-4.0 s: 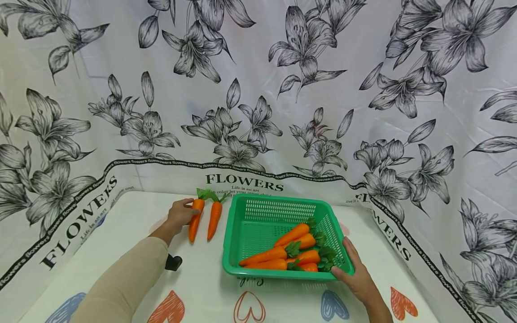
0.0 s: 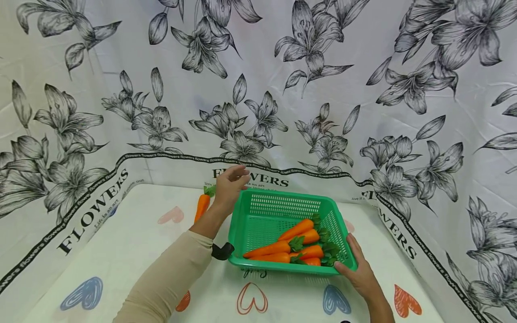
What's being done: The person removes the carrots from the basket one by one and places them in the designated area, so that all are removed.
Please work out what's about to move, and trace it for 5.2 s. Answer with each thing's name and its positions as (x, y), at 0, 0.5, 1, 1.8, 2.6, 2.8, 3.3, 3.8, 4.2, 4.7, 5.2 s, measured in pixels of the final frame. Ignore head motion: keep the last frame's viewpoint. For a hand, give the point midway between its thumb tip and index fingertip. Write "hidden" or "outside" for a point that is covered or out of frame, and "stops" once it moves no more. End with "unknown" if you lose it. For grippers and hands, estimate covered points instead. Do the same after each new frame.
orange toy carrot with green leaves: (271, 249) (271, 249) (271, 249) (271, 249) (271, 249) (272, 249) (272, 249) (273, 248) (275, 247) (278, 243) (284, 231)
left hand: (242, 172) (262, 180) (275, 201) (284, 225) (278, 244) (276, 247) (274, 248) (275, 244) (277, 242) (282, 232) (286, 218)

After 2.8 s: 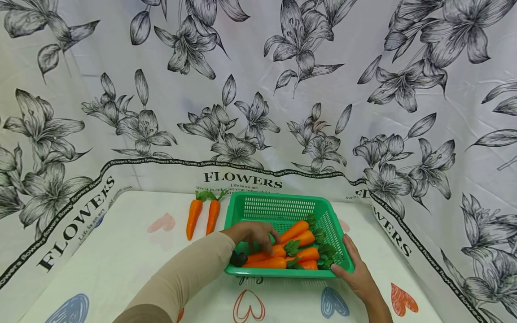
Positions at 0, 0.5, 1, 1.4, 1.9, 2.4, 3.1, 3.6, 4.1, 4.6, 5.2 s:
orange toy carrot with green leaves: (267, 254) (268, 253) (268, 252) (270, 251) (273, 247) (280, 235) (277, 220) (262, 209) (231, 196) (208, 190) (189, 192)
left hand: (271, 251) (269, 253) (270, 249) (272, 246) (277, 236) (281, 221) (276, 206) (258, 193) (225, 180) (200, 173) (180, 176)

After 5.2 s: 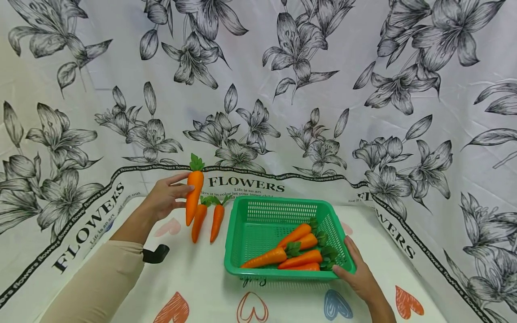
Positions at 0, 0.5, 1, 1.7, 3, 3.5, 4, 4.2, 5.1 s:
orange toy carrot with green leaves: (193, 195) (186, 201) (182, 210) (181, 217) stops
left hand: (184, 180) (178, 189) (174, 198) (174, 208) (175, 213) (171, 217) (173, 217) (174, 218) (167, 195)

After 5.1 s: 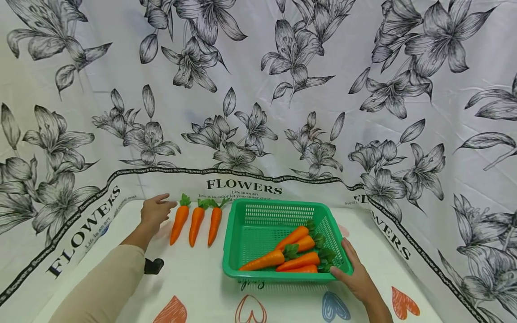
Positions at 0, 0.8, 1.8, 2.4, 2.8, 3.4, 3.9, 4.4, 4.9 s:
left hand: (165, 198) (182, 174) (228, 180) (255, 207) (263, 220) (272, 232) (276, 244) (274, 254) (268, 259)

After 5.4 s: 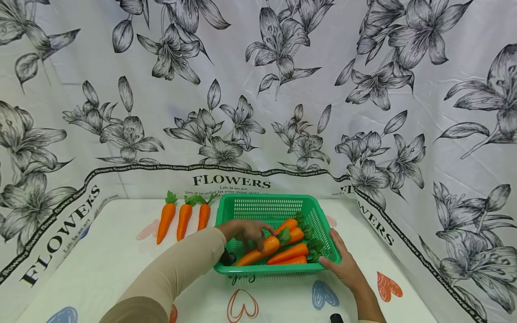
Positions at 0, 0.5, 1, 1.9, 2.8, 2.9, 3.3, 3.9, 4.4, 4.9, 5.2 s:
orange toy carrot with green leaves: (261, 250) (264, 240) (261, 225) (240, 209) (200, 199) (195, 198) (183, 194) (165, 189) (153, 187) (145, 187) (146, 188)
left hand: (264, 245) (268, 232) (264, 212) (238, 193) (196, 180) (190, 179) (177, 175) (157, 171) (144, 170) (136, 170) (135, 172)

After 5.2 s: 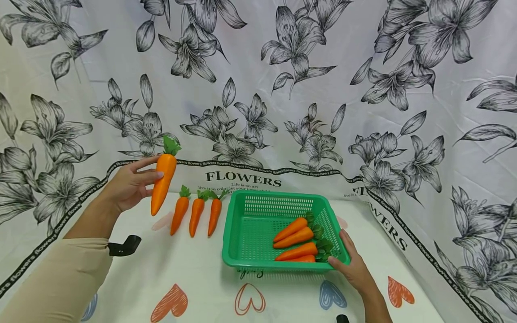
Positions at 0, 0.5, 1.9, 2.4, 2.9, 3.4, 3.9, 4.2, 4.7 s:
orange toy carrot with green leaves: (162, 181) (161, 183) (158, 196) (158, 203) (161, 206) (161, 209) stops
left hand: (153, 165) (152, 171) (147, 190) (148, 198) (152, 201) (151, 206) (150, 211) (151, 211) (148, 218)

